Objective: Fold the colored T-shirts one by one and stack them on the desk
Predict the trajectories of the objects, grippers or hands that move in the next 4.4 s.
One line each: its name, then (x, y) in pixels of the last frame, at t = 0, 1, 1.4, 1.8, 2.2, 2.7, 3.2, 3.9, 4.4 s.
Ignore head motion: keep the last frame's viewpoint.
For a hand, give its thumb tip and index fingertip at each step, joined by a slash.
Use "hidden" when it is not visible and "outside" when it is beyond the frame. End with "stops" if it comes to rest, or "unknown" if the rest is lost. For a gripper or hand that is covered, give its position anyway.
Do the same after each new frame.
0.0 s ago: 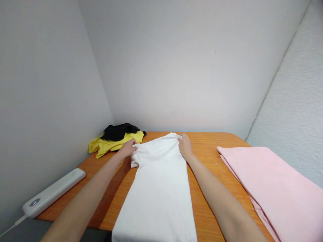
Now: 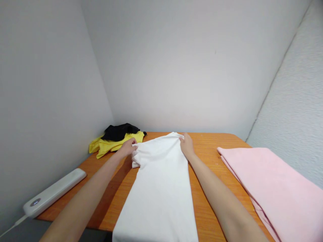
white T-shirt: (159, 180) (175, 190) (176, 192) (175, 185) (178, 185) (178, 185) (178, 185) (178, 185) (178, 182)
left hand: (136, 148)/(136, 146) (148, 144)/(147, 146) (148, 145)/(147, 146) (146, 142)/(148, 141) (167, 154)/(163, 148) (165, 151)/(162, 143) (165, 150)/(162, 143) (139, 208)/(141, 195) outside
right hand: (182, 138)/(181, 137) (150, 162)/(156, 156) (159, 162)/(157, 159) (167, 152)/(167, 148) (176, 151)/(181, 144) (175, 146)/(179, 140) (179, 184)/(184, 165) (251, 221)/(239, 208) outside

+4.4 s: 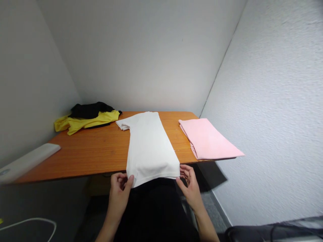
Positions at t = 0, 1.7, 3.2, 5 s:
left hand: (132, 176)/(124, 177) (151, 127)/(149, 123) (122, 122)/(120, 122) (146, 129)/(150, 123)
right hand: (179, 177)/(181, 168) (176, 168)/(174, 165) (133, 127)/(139, 121) (132, 116)/(137, 114)

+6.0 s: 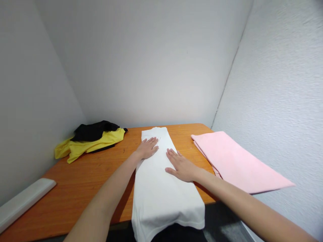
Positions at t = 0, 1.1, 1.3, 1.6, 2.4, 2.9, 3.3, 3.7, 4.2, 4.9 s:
white T-shirt: (161, 171) (161, 171) (161, 171) (161, 171) (173, 217) (162, 167) (161, 171) (162, 171) stops
left hand: (158, 148)/(159, 140) (141, 229)/(155, 204) (130, 235)/(152, 217) (137, 217)/(154, 215) unknown
right hand: (166, 170)/(166, 153) (194, 205)/(184, 184) (207, 211)/(191, 197) (199, 201)/(185, 198) outside (175, 141)/(177, 144) (173, 145)/(177, 147) (172, 146)/(175, 140) (159, 160)/(164, 149) (194, 191)/(199, 199)

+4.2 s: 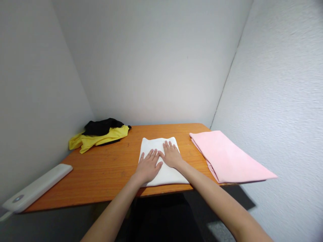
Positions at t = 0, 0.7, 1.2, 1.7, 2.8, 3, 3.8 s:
white T-shirt: (161, 163) (161, 162) (163, 168) (173, 165) (240, 144) (234, 153) (231, 155)
left hand: (162, 163)/(160, 154) (141, 179)/(134, 184) (143, 184)/(133, 186) (165, 148)/(161, 144) (220, 120)/(210, 116) (219, 141)/(212, 135) (210, 141)/(203, 141)
right hand: (159, 153)/(164, 144) (187, 178)/(191, 185) (193, 178)/(195, 185) (201, 180)/(205, 183) (273, 151)/(279, 149) (261, 165)/(265, 164) (260, 164)/(264, 161)

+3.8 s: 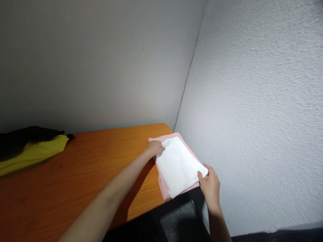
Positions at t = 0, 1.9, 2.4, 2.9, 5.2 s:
white T-shirt: (179, 165) hidden (169, 163) stops
black T-shirt with heart print: (24, 140) (19, 143) (12, 129) (30, 198) (7, 235)
left hand: (165, 148)/(160, 149) (3, 158)/(8, 149) outside (60, 215)/(70, 196) unknown

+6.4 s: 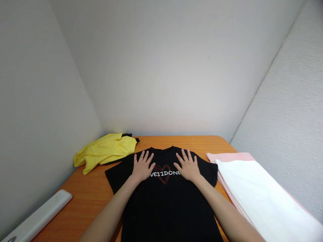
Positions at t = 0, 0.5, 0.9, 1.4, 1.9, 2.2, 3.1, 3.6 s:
black T-shirt with heart print: (167, 191) (167, 191) (167, 191) (167, 191) (167, 191) (167, 191) (167, 191) (164, 198)
left hand: (154, 164)/(153, 155) (154, 167)/(153, 157) (154, 169)/(153, 159) (144, 169)/(144, 161) (141, 170)/(141, 161) (122, 196)/(118, 204) (189, 240)/(187, 227) outside
right hand: (175, 164)/(177, 154) (167, 163)/(168, 153) (159, 166)/(161, 156) (166, 176)/(171, 162) (172, 188)/(175, 171) (184, 218)/(186, 190) (189, 176)/(191, 160) (189, 156)/(191, 155)

